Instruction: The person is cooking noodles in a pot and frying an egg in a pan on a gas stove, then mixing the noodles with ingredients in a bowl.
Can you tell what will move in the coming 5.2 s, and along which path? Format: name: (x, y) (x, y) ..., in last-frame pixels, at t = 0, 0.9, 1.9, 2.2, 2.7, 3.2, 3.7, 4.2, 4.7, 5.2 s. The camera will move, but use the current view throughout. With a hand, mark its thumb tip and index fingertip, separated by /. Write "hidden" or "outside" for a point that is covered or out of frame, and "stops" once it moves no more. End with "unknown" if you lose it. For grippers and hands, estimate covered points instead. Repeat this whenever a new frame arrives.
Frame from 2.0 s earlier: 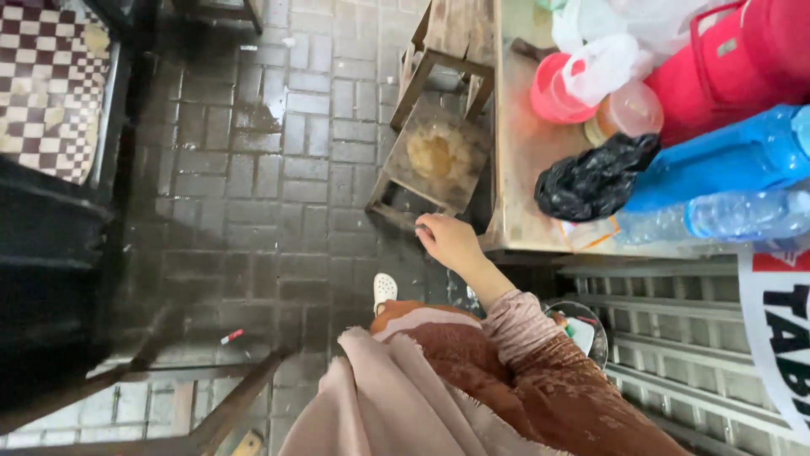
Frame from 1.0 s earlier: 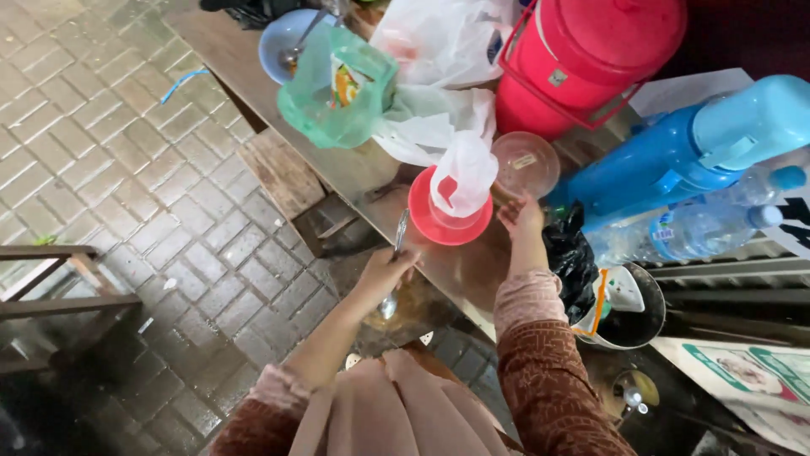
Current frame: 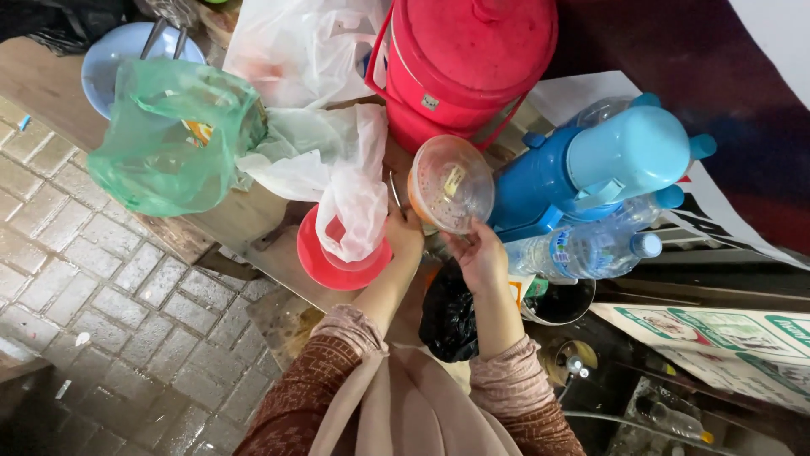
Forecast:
metal spoon: (396, 196) (304, 321) outside outside outside outside outside outside outside outside
small lidded tub of orange sauce: (451, 184) (430, 197) hidden hidden hidden hidden hidden hidden hidden hidden
clear tub of green paste: hidden (370, 306) outside outside outside outside outside outside outside outside
round clear lid with red dot: hidden (374, 312) outside outside outside outside outside outside outside outside
left hand: (410, 207)/(404, 199) (326, 329)/(322, 330) outside outside outside outside outside outside outside outside
right hand: (476, 218)/(472, 230) (439, 207)/(438, 210) outside outside outside outside outside outside outside outside

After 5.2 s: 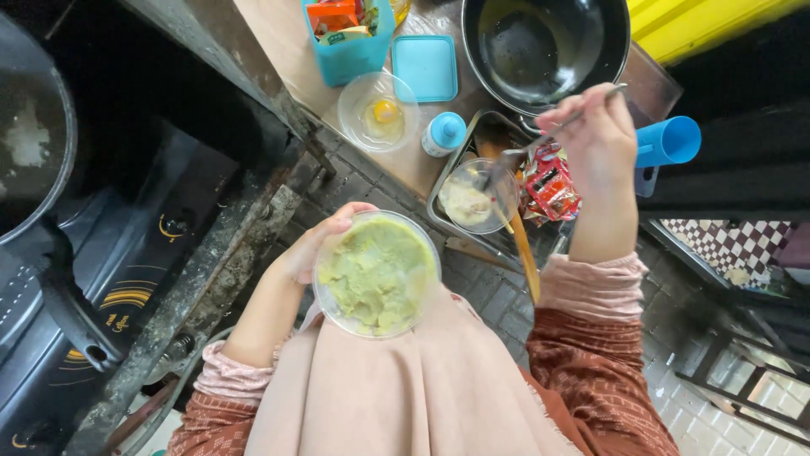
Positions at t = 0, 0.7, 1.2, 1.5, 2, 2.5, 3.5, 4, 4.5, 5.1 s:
metal spoon: (547, 134) (513, 163) (512, 230) (508, 282) (560, 255) (573, 182) (331, 238) (372, 203) (390, 150) (393, 125)
clear tub of green paste: (376, 274) (330, 257) (326, 255) (331, 256) (355, 219) (381, 190) (350, 202) (347, 199) (324, 211) (319, 219)
round clear lid with red dot: (481, 196) (481, 196) (476, 205) (474, 205) (531, 169) (512, 160) stops
left hand: (352, 219)/(376, 208) (297, 209)/(317, 199) (283, 209)/(303, 200) (289, 214)/(307, 203) (305, 198)/(319, 184) (328, 193)/(334, 167) (300, 222)/(297, 191) (298, 219)/(293, 187) (276, 232)/(273, 209) (271, 241)/(270, 219)
right hand: (585, 93)/(573, 107) (503, 179)/(500, 182) (502, 229)/(509, 238) (495, 235)/(495, 240) (562, 197)/(563, 197) (642, 196)/(605, 189) (414, 214)/(398, 227) (454, 173)/(435, 188) (434, 176)/(427, 166) (409, 158)/(404, 159)

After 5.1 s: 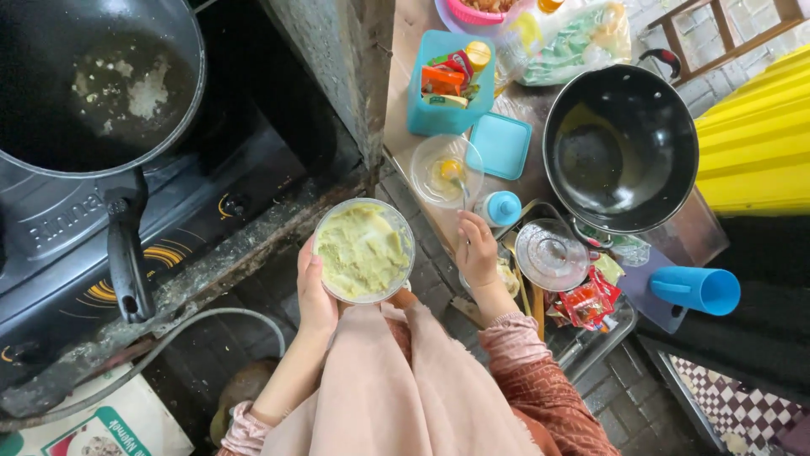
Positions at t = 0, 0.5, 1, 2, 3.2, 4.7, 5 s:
metal spoon: (464, 196) (459, 192) (447, 173) stops
clear tub of green paste: (363, 251) (360, 251) (365, 257) (440, 256) (409, 276) (636, 254) (640, 278)
round clear lid with red dot: (552, 255) (552, 255) (552, 255) (450, 254) (410, 273) (641, 253) (646, 276)
left hand: (315, 257)/(320, 236) (312, 258)/(318, 235) (320, 257)/(324, 234) (394, 240)/(402, 217) (382, 244)/(389, 227) (465, 119)/(467, 120) (476, 118)/(469, 115)
right hand: (463, 225)/(457, 223) (465, 209)/(459, 208) (462, 234)/(459, 204) (461, 308)/(462, 309) (435, 278)/(455, 255) (663, 274)/(669, 262) (666, 297)/(673, 287)

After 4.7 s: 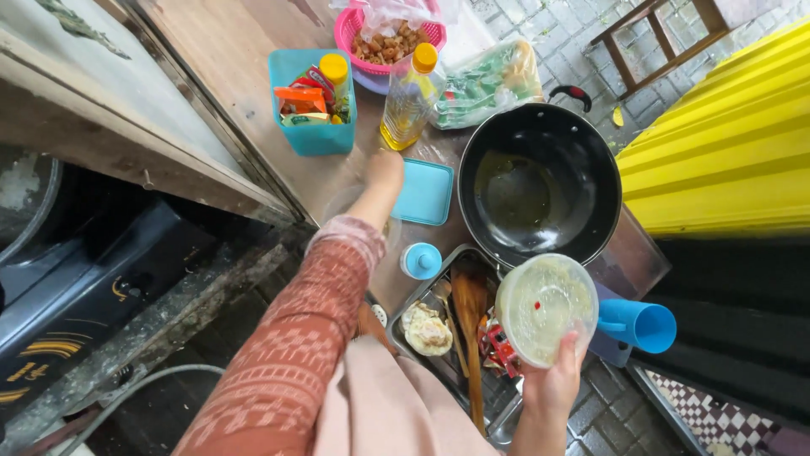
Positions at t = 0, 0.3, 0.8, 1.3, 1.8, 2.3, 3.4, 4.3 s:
metal spoon: (357, 230) (357, 230) (357, 230) (357, 230) (357, 230) (357, 230) (381, 245) (364, 256)
clear tub of green paste: (544, 312) (552, 336) (548, 334) (549, 331) (473, 222) (419, 172) stops
round clear lid with red dot: (551, 309) (559, 333) (553, 332) (553, 329) (474, 216) (418, 169) stops
square teal lid: (421, 191) (421, 191) (436, 200) (437, 187) (304, 71) (295, 86) stops
clear plastic cup with egg: (344, 213) (344, 213) (344, 213) (344, 213) (344, 213) (344, 213) (367, 219) (360, 233)
left hand: (387, 163)/(392, 163) (397, 161)/(392, 158) (420, 162)/(408, 159) (443, 154)/(431, 158) (335, 94)/(346, 92) (341, 174)/(344, 159) (342, 248)/(328, 221) (327, 260)/(316, 226)
right hand: (575, 330)/(586, 312) (581, 354)/(593, 338) (575, 356)/(587, 341) (576, 353)/(586, 336) (500, 238)/(494, 225) (436, 185)/(454, 176) (413, 256)/(417, 250) (381, 271)/(386, 272)

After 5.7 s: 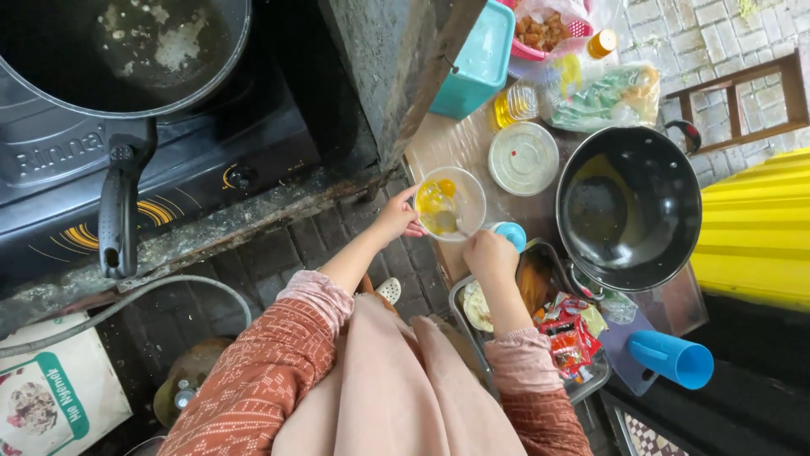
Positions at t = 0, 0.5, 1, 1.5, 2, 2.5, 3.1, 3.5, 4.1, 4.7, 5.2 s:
metal spoon: (456, 228) (456, 209) (467, 216) (457, 224) (455, 207) (473, 214) (444, 220) (466, 212) (443, 224) (464, 217) (451, 226)
right hand: (472, 237)/(478, 246) (466, 230)/(468, 233) (464, 233)/(465, 239) (467, 238)/(473, 245) (461, 234)/(461, 234) (477, 237)/(478, 239) (459, 233)/(456, 239) (461, 234)/(458, 241) (463, 236)/(460, 239) (460, 236)/(458, 241) (462, 239)/(462, 245)

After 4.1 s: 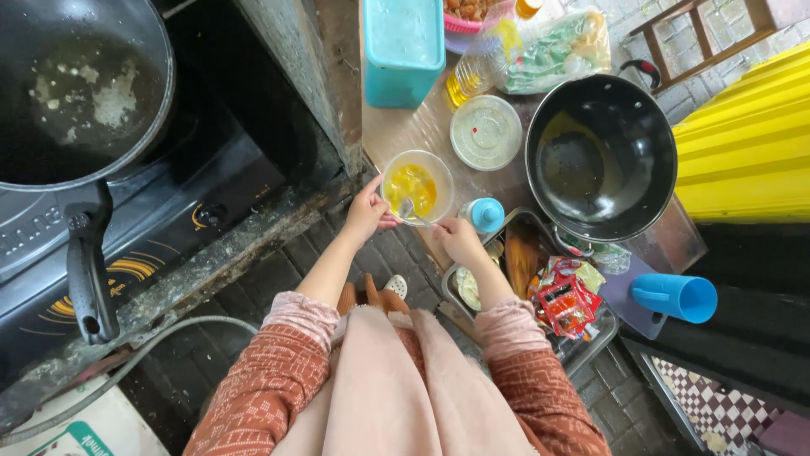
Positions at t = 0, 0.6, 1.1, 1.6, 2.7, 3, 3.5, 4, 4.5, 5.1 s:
metal spoon: (418, 217) (438, 205) (426, 217) (419, 214) (434, 208) (434, 204) (424, 195) (445, 212) (438, 202) (441, 195)

